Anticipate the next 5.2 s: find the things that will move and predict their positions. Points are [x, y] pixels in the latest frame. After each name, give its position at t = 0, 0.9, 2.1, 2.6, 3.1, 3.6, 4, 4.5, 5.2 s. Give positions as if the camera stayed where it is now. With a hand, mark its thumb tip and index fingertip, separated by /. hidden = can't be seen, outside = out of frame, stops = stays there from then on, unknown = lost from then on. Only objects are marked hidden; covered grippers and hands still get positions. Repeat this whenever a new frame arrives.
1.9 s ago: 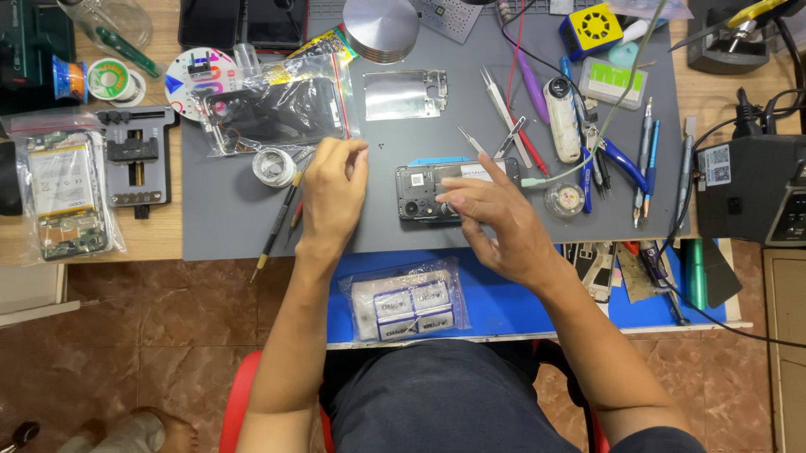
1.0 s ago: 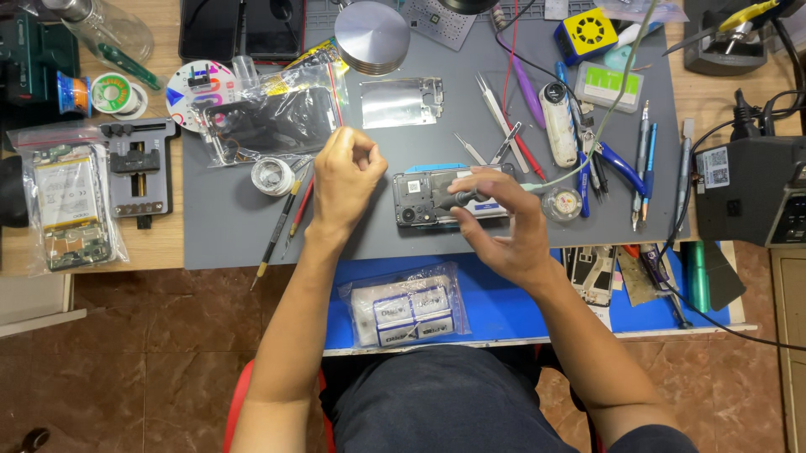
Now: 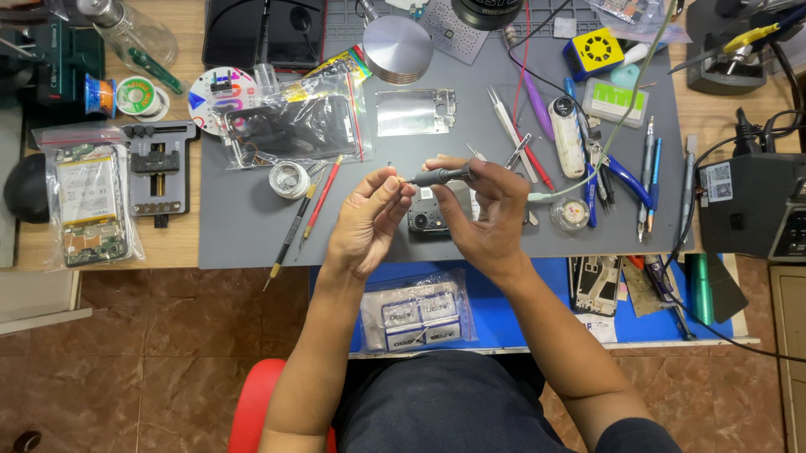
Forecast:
gray precision screwdriver: [441, 176] [427, 163] [411, 169] [411, 165] [421, 162] [436, 175] [433, 181] [424, 212] [416, 228]
left hand: [393, 180]/[393, 173] [378, 179]/[376, 159] [376, 177]/[377, 161] [386, 165]/[381, 166] [384, 176]/[375, 170] [384, 189]/[385, 185] [385, 189]/[380, 182] [372, 199]/[373, 180] [382, 204]/[388, 184]
right hand: [431, 190]/[475, 159] [427, 176]/[447, 139] [407, 179]/[403, 151] [410, 174]/[410, 151] [421, 175]/[431, 140] [432, 190]/[472, 155] [427, 195]/[473, 166] [424, 220]/[421, 191] [420, 232]/[404, 209]

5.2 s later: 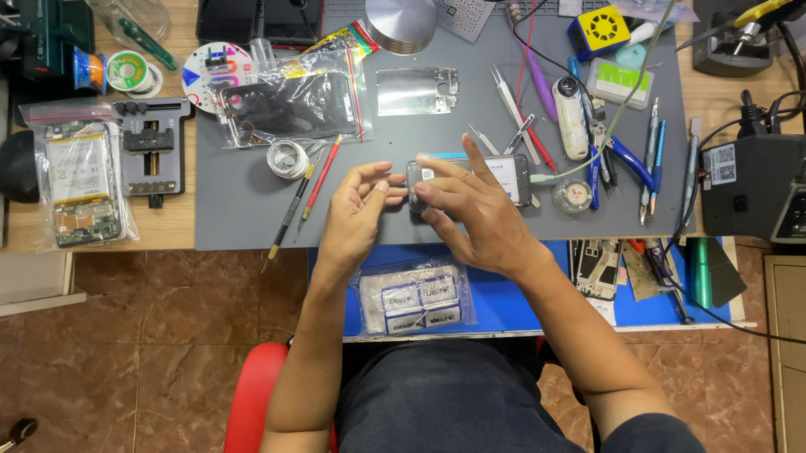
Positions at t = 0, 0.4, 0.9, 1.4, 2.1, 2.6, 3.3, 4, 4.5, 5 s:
gray precision screwdriver: [418, 205] [417, 202] [421, 196] [465, 145] [444, 161] [418, 179] [413, 182] [400, 107] [395, 70] [440, 73]
clear zip bag with red seal: [291, 99] [291, 99] [291, 99] [291, 99] [291, 99] [291, 99] [291, 99] [293, 100] [292, 79] [342, 91]
black phone screen assembly: [290, 107] [290, 107] [290, 107] [290, 107] [290, 107] [290, 107] [290, 107] [290, 107] [296, 87] [348, 91]
left hand: [382, 184]/[388, 164] [374, 165]/[376, 148] [393, 143]/[388, 143] [412, 174]/[403, 157] [369, 158]/[370, 137] [368, 165]/[370, 142] [364, 165]/[368, 143] [228, 128]/[216, 123] [229, 127]/[227, 117] [281, 129]/[274, 115]
right hand: [422, 210]/[406, 185] [418, 207]/[402, 187] [425, 205]/[417, 181] [466, 160]/[508, 117] [445, 180]/[458, 139] [420, 189]/[418, 155] [419, 186]/[409, 165] [381, 118]/[376, 100] [371, 77]/[369, 66] [415, 82]/[410, 77]

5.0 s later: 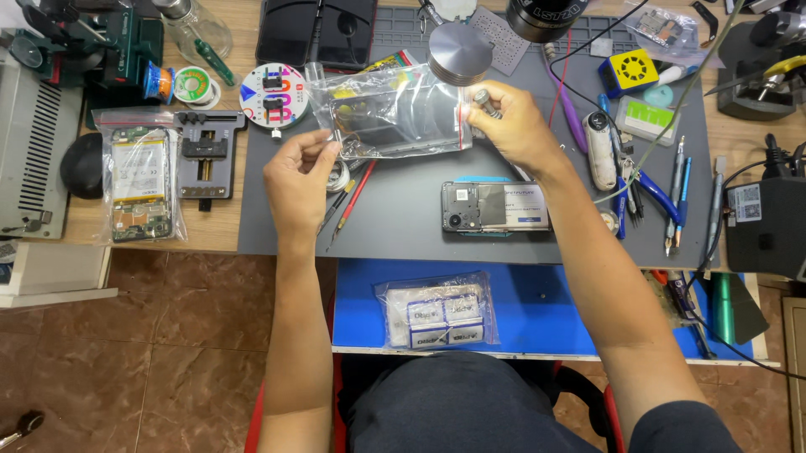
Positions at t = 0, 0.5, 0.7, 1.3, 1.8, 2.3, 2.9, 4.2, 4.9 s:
gray precision screwdriver: [486, 103] [502, 107] [505, 107] [508, 109] [520, 108] [545, 122] [552, 132] [553, 110] [545, 95]
clear zip bag with red seal: [390, 113] [396, 114] [395, 115] [383, 116] [366, 113] [333, 117] [323, 109] stops
black phone screen assembly: [399, 115] [418, 116] [422, 116] [430, 116] [443, 115] [475, 123] [481, 129] [481, 101] [479, 85]
left hand: [336, 145]/[329, 132] [329, 147]/[325, 130] [322, 143]/[331, 134] [304, 143]/[308, 138] [300, 140]/[291, 129] [274, 140]/[266, 131] [272, 144]/[260, 134] [396, 161]/[398, 150] [406, 157]/[408, 156]
right hand: [461, 110]/[457, 105] [477, 107]/[483, 107] [482, 106]/[486, 107] [486, 107]/[489, 107] [500, 106]/[504, 102] [530, 120]/[535, 110] [539, 126]/[540, 120] [538, 107]/[545, 103] [530, 96]/[537, 91]

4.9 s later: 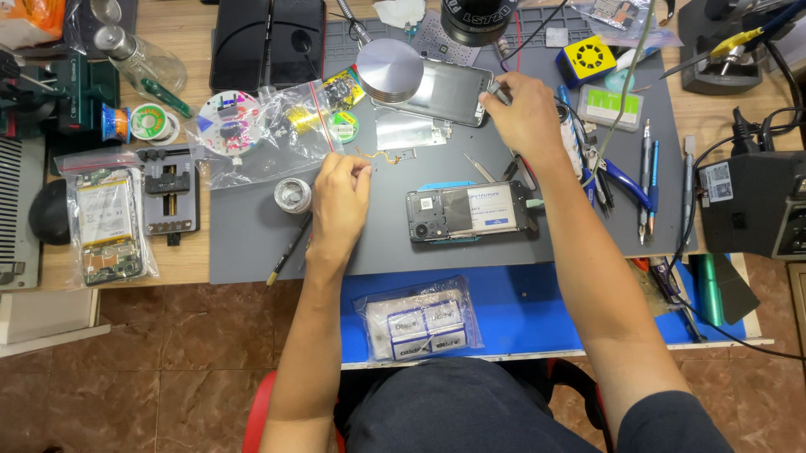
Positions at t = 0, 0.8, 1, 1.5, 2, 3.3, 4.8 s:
gray precision screwdriver: [500, 93] [487, 134] [466, 165] [453, 179] [443, 184] [449, 175] [442, 184]
left hand: [366, 171]/[368, 169] [395, 178]/[383, 170] [406, 197]/[400, 191] [396, 194]/[399, 181] [396, 191]/[401, 181] [375, 192]/[367, 168] [404, 157]/[400, 156]
right hand: [484, 95]/[492, 89] [486, 133]/[499, 111] [478, 162]/[512, 132] [463, 182]/[499, 161] [452, 192]/[486, 174] [448, 187]/[459, 151] [440, 194]/[437, 166]

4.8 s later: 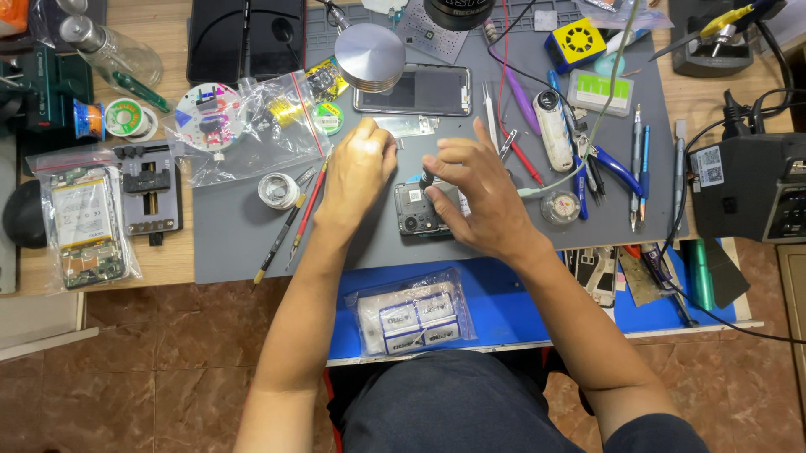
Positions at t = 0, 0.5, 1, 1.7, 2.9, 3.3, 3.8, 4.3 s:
gray precision screwdriver: [428, 176] [422, 175] [440, 170] [446, 169] [427, 194] [428, 196] [430, 193] [450, 186]
left hand: [391, 148]/[387, 147] [397, 148]/[388, 149] [392, 153]/[385, 151] [406, 190]/[390, 180] [370, 153]/[374, 149] [371, 145]/[368, 144] [360, 151]/[355, 147] [385, 196]/[387, 182]
right hand: [426, 186]/[422, 158] [420, 187]/[413, 164] [441, 182]/[459, 149] [435, 184]/[482, 143] [429, 205]/[422, 173] [431, 201]/[418, 181] [434, 203]/[431, 176] [449, 200]/[496, 163]

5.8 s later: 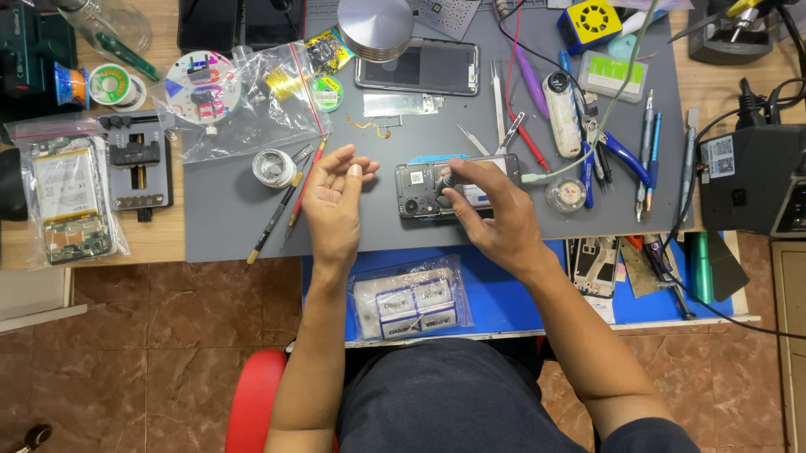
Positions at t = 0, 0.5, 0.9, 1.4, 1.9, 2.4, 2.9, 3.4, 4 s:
left hand: [357, 168]/[353, 149] [444, 114]/[446, 108] [460, 106]/[457, 105] [458, 104]/[457, 99] [463, 109]/[459, 105] [367, 123]/[361, 116] [368, 183]/[363, 171] [397, 204]/[396, 183] [396, 204]/[389, 179]
right hand: [450, 192]/[456, 160] [450, 192]/[446, 171] [450, 196]/[445, 172] [442, 200]/[448, 180] [441, 201]/[441, 178] [436, 191]/[438, 169] [438, 195]/[441, 162] [448, 191]/[487, 147] [428, 197]/[468, 150]

